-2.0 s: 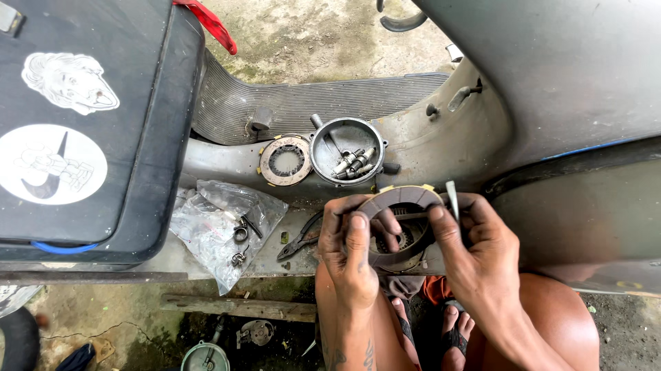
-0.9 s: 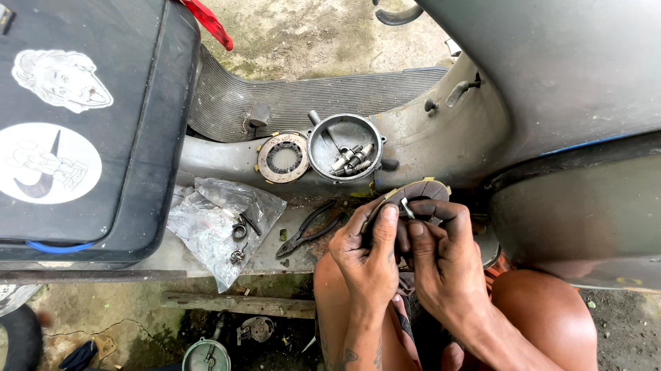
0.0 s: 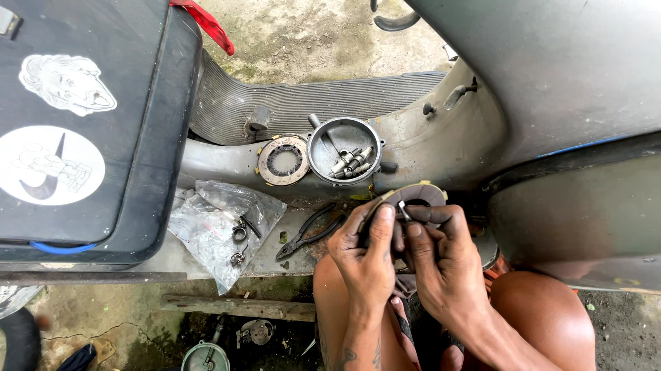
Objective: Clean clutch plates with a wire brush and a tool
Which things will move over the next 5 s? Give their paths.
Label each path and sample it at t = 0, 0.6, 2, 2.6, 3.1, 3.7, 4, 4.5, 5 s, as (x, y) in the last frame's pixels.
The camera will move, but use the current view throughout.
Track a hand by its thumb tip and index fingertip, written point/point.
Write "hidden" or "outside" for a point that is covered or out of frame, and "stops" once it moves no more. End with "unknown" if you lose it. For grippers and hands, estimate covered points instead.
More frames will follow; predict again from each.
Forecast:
dark brown clutch friction plate: (406, 217) (398, 221) (405, 217) (401, 218) (397, 217) (396, 216) (399, 229) (394, 227) (394, 216)
thin flat metal scraping tool: (407, 215) (457, 199) (410, 216) (405, 221) (397, 231) (412, 236) (421, 248) (468, 219) (468, 196)
left hand: (387, 210)/(396, 204) (370, 213)/(381, 219) (387, 205)/(400, 204) (373, 206)/(388, 207) (369, 207)/(384, 208) (374, 218)/(386, 207) (392, 245)/(391, 222) (356, 229)/(372, 217) (335, 209)/(366, 226)
right hand: (414, 231)/(413, 217) (439, 204)/(438, 199) (411, 230)/(414, 207) (410, 236)/(415, 196) (398, 242)/(391, 206) (407, 246)/(410, 207) (417, 257)/(433, 228) (446, 229)/(463, 199) (445, 201)/(443, 211)

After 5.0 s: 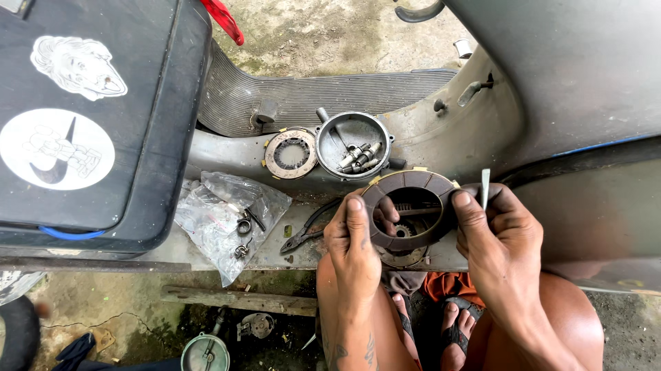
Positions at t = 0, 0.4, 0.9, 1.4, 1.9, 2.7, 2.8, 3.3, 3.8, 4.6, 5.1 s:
dark brown clutch friction plate: (409, 210) (371, 197) (360, 209) (335, 217) (364, 220) (370, 219) (369, 211) (278, 216) (295, 196) (284, 162) (284, 162)
thin flat metal scraping tool: (484, 192) (438, 230) (418, 233) (397, 247) (428, 218) (461, 206) (452, 211) (425, 220) (380, 230) (408, 207) (427, 219)
left hand: (350, 201)/(381, 219) (321, 208)/(359, 168) (295, 228)/(337, 162) (273, 249)/(303, 176) (304, 251)/(339, 183) (311, 236)/(361, 174) (306, 209)/(360, 149) (278, 201)/(279, 168) (329, 198)/(295, 174) (380, 228)/(360, 206) (411, 245)/(394, 228)
right hand: (461, 196)/(459, 206) (425, 230)/(422, 233) (428, 242)/(431, 225) (404, 262)/(401, 238) (434, 230)/(439, 213) (454, 211)/(461, 194) (442, 213)/(445, 191) (410, 220)/(404, 213) (377, 234)/(380, 229) (406, 213)/(404, 207) (431, 231)/(433, 230)

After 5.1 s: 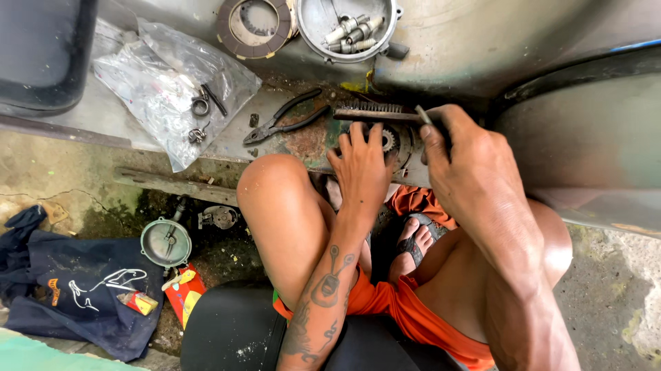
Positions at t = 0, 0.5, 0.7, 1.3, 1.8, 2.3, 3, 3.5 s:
thin flat metal scraping tool: (427, 118) (447, 96) (447, 92) (459, 88) (502, 84) (504, 96) (428, 112) (420, 128)
clutch hub with gear and steel plates: (383, 142) (383, 142) (383, 142) (388, 141) (397, 61) (397, 105) (382, 106) (391, 119)
left hand: (395, 154)/(380, 132) (394, 152)/(385, 128) (394, 154)/(386, 129) (390, 141)/(384, 114) (395, 88)/(375, 31) (290, 100)/(353, 34) (306, 82)/(377, 23) (318, 99)/(380, 38)
right hand: (428, 133)/(429, 134) (448, 109)/(438, 105) (449, 106)/(437, 103) (460, 101)/(448, 99) (476, 87)/(459, 113) (464, 96)/(461, 116) (405, 113)/(428, 83) (388, 137)/(423, 94)

